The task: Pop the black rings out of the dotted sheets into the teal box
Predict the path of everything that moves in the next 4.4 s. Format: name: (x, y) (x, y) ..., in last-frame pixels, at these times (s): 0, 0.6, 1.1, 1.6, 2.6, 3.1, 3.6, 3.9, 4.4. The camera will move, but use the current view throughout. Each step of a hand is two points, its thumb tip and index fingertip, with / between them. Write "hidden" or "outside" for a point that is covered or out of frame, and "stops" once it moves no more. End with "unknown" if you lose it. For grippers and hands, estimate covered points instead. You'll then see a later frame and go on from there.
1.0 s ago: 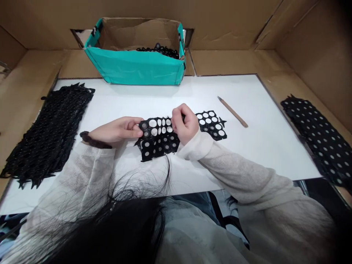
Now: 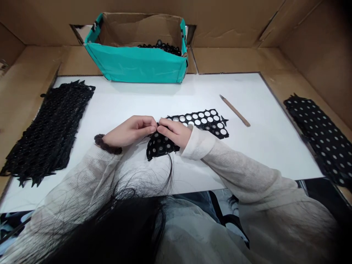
left hand: (159, 128)/(155, 134) (161, 127)/(158, 133) (157, 121)/(158, 127) (155, 119)/(157, 124) (154, 121)/(157, 119) (156, 117)/(155, 118) (159, 120)/(161, 122) (160, 124)/(161, 128) (160, 122)/(158, 129)
right hand: (155, 127)/(165, 133) (153, 131)/(163, 136) (165, 116)/(165, 124) (169, 111)/(170, 120) unknown

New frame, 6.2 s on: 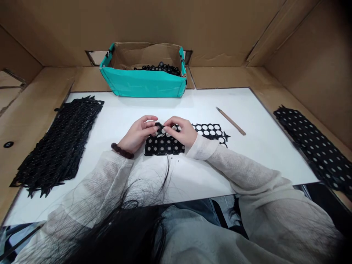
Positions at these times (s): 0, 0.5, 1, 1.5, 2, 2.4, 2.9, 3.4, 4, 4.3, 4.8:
black perforated rubber sheet: (191, 136) (184, 139) (189, 138) (193, 137) (193, 137) (191, 137) (181, 136) (177, 137) (185, 136) stops
small black ring: (159, 127) (158, 126) (165, 134) (169, 137) (168, 137) (173, 134) (189, 107) hidden hidden hidden hidden
left hand: (160, 129)/(158, 120) (156, 125)/(155, 123) (163, 131)/(160, 125) (169, 139)/(168, 130) (167, 137)/(161, 130) (158, 131)/(150, 125) (148, 122)/(144, 118) (150, 121)/(149, 120) (149, 123)/(151, 118) (153, 124)/(155, 119) (152, 127)/(155, 122)
right hand: (165, 126)/(165, 128) (217, 122)/(222, 120) (167, 139)/(170, 142) (168, 142)/(171, 142) (167, 138)/(170, 141) (174, 136)/(177, 140) (186, 105)/(186, 104) (168, 66)/(170, 59) (152, 142)/(153, 139) (148, 144)/(154, 137) (154, 140)/(158, 140)

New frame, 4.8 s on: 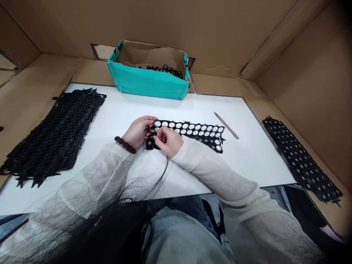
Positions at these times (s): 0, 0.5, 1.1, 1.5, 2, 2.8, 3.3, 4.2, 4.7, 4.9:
left hand: (154, 124)/(157, 120) (161, 124)/(160, 124) (152, 134)/(156, 124) (158, 131)/(161, 121) (157, 126)/(162, 120) (163, 130)/(166, 122) (167, 136)/(170, 125) (166, 130)/(167, 121) (169, 134)/(170, 125) (171, 136)/(171, 127)
right hand: (155, 137)/(159, 138) (165, 142)/(167, 138) (170, 139)/(169, 139) (154, 152)/(158, 129) (172, 139)/(162, 130) (164, 150)/(166, 135) (164, 139)/(169, 136) (177, 134)/(173, 134) (182, 131)/(176, 133) (183, 130)/(178, 133)

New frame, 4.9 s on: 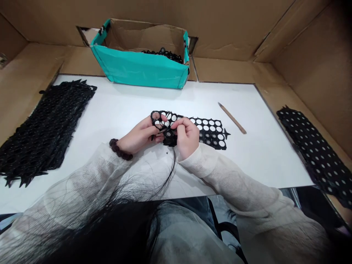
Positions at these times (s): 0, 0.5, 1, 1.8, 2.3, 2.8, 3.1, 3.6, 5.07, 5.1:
left hand: (165, 131)/(165, 121) (158, 125)/(162, 113) (161, 131)/(162, 113) (160, 132)/(163, 114) (158, 137)/(164, 114) (159, 135)/(164, 113) (157, 130)/(163, 114) (157, 130)/(163, 115) (156, 127)/(158, 112) (156, 128)/(158, 112)
right hand: (180, 124)/(174, 127) (160, 135)/(164, 138) (157, 136)/(167, 137) (158, 138)/(162, 139) (156, 141)/(164, 140) (162, 136)/(165, 136) (168, 128)/(171, 132) (171, 126)/(171, 128) (158, 132)/(164, 131) (157, 132)/(164, 132)

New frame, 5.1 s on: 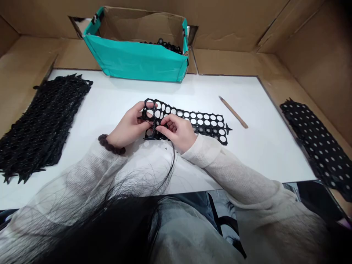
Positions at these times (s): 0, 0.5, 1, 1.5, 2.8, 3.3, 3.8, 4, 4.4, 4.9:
small black ring: hidden hidden hidden (159, 125) (180, 112) (177, 118) hidden hidden hidden hidden
left hand: (155, 123)/(156, 107) (154, 129)/(160, 110) (154, 130)/(161, 110) (158, 127)/(160, 112) (149, 121)/(150, 107) (157, 129)/(156, 103) (159, 132)/(159, 105) (160, 131)/(160, 107) (155, 126)/(157, 102) (152, 122)/(152, 106)
right hand: (156, 128)/(162, 127) (160, 128)/(163, 129) (160, 128)/(163, 129) (160, 124)/(163, 128) (180, 112)/(180, 111) (177, 108)/(172, 115) (152, 135)/(165, 136) (159, 130)/(166, 134) (168, 121)/(171, 125) (169, 111)/(173, 123)

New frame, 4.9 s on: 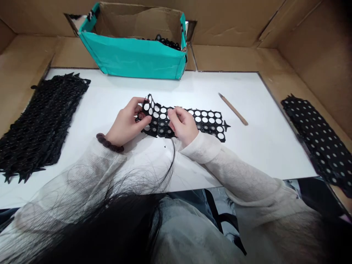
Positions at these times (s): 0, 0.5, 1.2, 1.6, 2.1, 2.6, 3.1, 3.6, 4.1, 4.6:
left hand: (150, 120)/(151, 103) (147, 114)/(146, 104) (158, 126)/(155, 101) (157, 122)/(157, 102) (153, 125)/(155, 106) (155, 127)/(158, 113) (159, 126)/(160, 113) (155, 125)/(157, 108) (157, 128)/(160, 112) (155, 127)/(159, 111)
right hand: (167, 108)/(172, 120) (161, 116)/(164, 129) (159, 120)/(165, 126) (168, 107)/(174, 119) (173, 99)/(175, 113) (167, 114)/(166, 118) (166, 112)/(166, 122) (155, 121)/(166, 133) (160, 126)/(162, 131) (177, 110)/(178, 115)

